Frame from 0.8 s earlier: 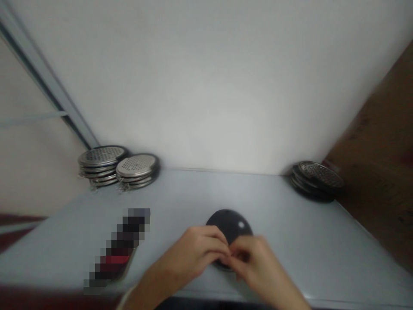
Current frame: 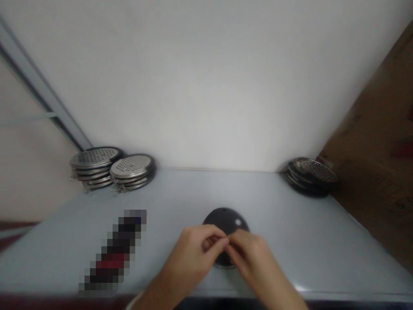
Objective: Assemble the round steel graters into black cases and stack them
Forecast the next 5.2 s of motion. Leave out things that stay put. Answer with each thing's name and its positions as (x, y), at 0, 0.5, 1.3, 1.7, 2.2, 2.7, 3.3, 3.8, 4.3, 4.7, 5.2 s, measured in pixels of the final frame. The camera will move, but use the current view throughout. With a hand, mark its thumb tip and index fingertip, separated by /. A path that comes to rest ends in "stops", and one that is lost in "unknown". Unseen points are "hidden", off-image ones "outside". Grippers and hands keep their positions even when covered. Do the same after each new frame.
black round case with steel grater: (226, 236) (226, 236) (226, 236) (226, 236) (226, 236) (226, 236) (221, 222) (223, 221) (221, 218) stops
small metal clasp: (228, 236) (228, 234) (231, 234) (230, 233) (224, 238) (214, 241) (222, 236) (220, 239) (220, 239) (220, 237) (219, 235)
left hand: (227, 240)/(230, 246) (229, 238)/(228, 236) (235, 233)/(221, 233) (232, 229)/(217, 229) (219, 237)/(224, 239) (208, 232)/(216, 238) (216, 235)/(220, 236) (215, 238)/(220, 244) (216, 239)/(221, 245) (217, 233)/(221, 238) (215, 232)/(221, 240)
right hand: (223, 244)/(222, 254) (232, 237)/(225, 246) (235, 236)/(228, 248) (234, 238)/(227, 250) (217, 243)/(216, 250) (220, 247)/(215, 235) (235, 217)/(227, 211) (228, 243)/(223, 244) (228, 243)/(222, 246) (229, 236)/(224, 239) (228, 240)/(219, 236)

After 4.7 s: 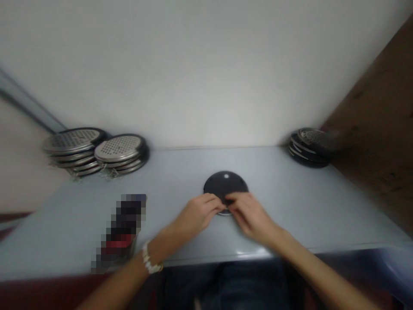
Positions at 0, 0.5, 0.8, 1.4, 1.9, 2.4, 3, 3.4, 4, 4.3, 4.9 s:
black round case with steel grater: (225, 192) (226, 193) (226, 193) (227, 192) (208, 166) (178, 161) (170, 154) (170, 155) (165, 157) stops
black round case: hidden hidden hidden hidden hidden hidden hidden (313, 144) (306, 168) (301, 184) (263, 201)
perforated steel grater disc: hidden hidden hidden hidden hidden hidden (328, 135) (321, 137) (304, 155) (293, 167) (250, 205)
slotted steel grater lid: hidden hidden hidden hidden hidden hidden hidden hidden hidden (287, 168) (245, 204)
left hand: (221, 208)/(226, 212) (220, 207)/(225, 213) (220, 208)/(224, 213) (226, 215)/(227, 208) (196, 177)/(194, 168) (173, 174)/(168, 172) (180, 162)/(180, 156) (172, 169)/(176, 161) (156, 169)/(161, 162) (194, 192)/(199, 178) (225, 227)/(231, 220)
right hand: (233, 210)/(229, 212) (233, 213)/(223, 210) (234, 214)/(222, 209) (237, 211)/(230, 212) (232, 203)/(221, 193) (255, 209)/(248, 204) (284, 188)/(285, 181) (331, 148)/(328, 149) unknown

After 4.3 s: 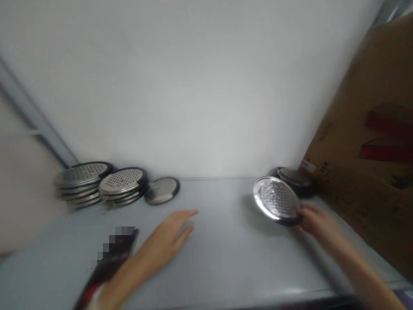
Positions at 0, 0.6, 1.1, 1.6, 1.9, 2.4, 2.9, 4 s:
black round case: (290, 217) (256, 236) (266, 230) (268, 223) stops
plain round steel dish: hidden hidden (229, 250) (224, 251) (227, 262) (228, 263) (227, 261) (226, 260)
perforated steel grater disc: (277, 201) (238, 239) (208, 241) (193, 226) (189, 227) (192, 225) (203, 227) (225, 256)
slotted steel grater lid: (276, 201) (238, 240) (205, 245) (192, 229) (187, 229) (190, 227) (190, 227) (180, 218)
left hand: (188, 226)/(194, 211) (218, 268)/(224, 259) (185, 270)/(188, 266) (186, 249)/(179, 252) (187, 243)/(182, 224) (193, 239)/(191, 206) (205, 247)/(206, 210) (166, 230)/(166, 230)
right hand: (295, 209)/(295, 207) (259, 230)/(259, 230) (278, 219)/(277, 220) (239, 272)/(237, 262) (241, 283)/(242, 266) (241, 296)/(247, 246) (240, 292)/(247, 245) (238, 291)/(239, 257)

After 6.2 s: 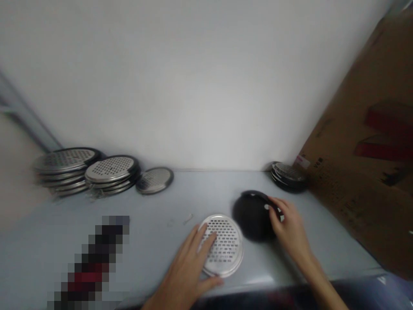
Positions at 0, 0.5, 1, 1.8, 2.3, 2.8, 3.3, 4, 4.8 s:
black round case: (257, 216) (239, 238) (236, 239) (251, 266) (211, 227) (209, 226) (214, 218) stops
slotted steel grater lid: (220, 245) (230, 243) (231, 242) (223, 257) hidden hidden hidden hidden hidden
small metal clasp: (188, 219) (188, 219) (188, 221) (189, 224) (189, 233) (208, 235) (221, 223) (214, 224) (212, 228)
small wire ring: (170, 223) (170, 223) (170, 223) (170, 223) (170, 223) (170, 223) (170, 223) (170, 223) (190, 217)
left hand: (215, 283)/(215, 235) (227, 286)/(226, 236) (195, 223)/(200, 215) (183, 227)/(188, 227) (188, 227)/(192, 226) (206, 235)/(204, 235) (200, 232)/(203, 223) (168, 226)/(169, 222) (188, 220)/(192, 223)
right hand: (270, 207)/(266, 199) (250, 225)/(245, 225) (248, 227)/(245, 223) (254, 263)/(251, 244) (206, 200)/(207, 204) (213, 244)/(204, 236) (224, 228)/(220, 231) (215, 227)/(219, 243) (213, 232)/(217, 249)

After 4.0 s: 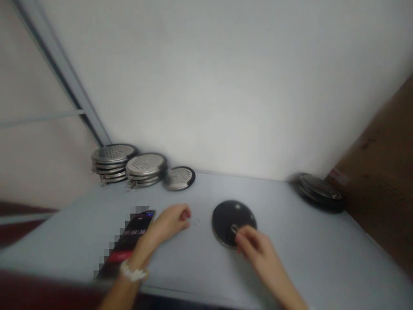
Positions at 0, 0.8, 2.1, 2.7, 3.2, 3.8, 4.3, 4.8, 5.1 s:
small metal clasp: (235, 230) (233, 234) (239, 237) (238, 243) (239, 238) stops
small wire ring: (196, 222) (212, 219) (227, 238) (232, 239) (235, 240) (236, 244) (235, 245) (239, 250) (238, 247)
left hand: (189, 223)/(190, 219) (210, 221)/(213, 225) (230, 237)/(239, 229) (237, 243)/(240, 245) (236, 240)/(240, 235) (235, 243)/(237, 245) (236, 244)/(234, 244) (240, 257)/(238, 257) (244, 259)/(239, 255)
right hand: (236, 233)/(239, 250) (234, 238)/(237, 256) (240, 243)/(233, 253) (236, 246)/(230, 254) (241, 244)/(232, 250) (239, 244)/(235, 257) (240, 244)/(237, 261) stops

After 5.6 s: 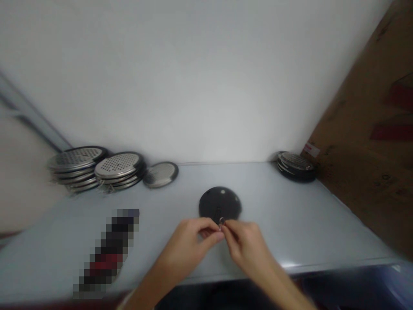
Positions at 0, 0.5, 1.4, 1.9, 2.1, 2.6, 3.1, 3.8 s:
left hand: (223, 233)/(225, 239) (223, 234)/(227, 240) (217, 221)/(217, 216) (215, 218)/(221, 222) (211, 221)/(218, 223) (209, 221)/(215, 228) (209, 223)/(214, 229) (218, 227)/(226, 227)
right hand: (224, 227)/(222, 242) (225, 230)/(221, 241) (215, 232)/(211, 243) (223, 220)/(219, 223) (223, 223)/(217, 226) (225, 227)/(215, 227) (225, 231)/(213, 227) (234, 230)/(228, 233)

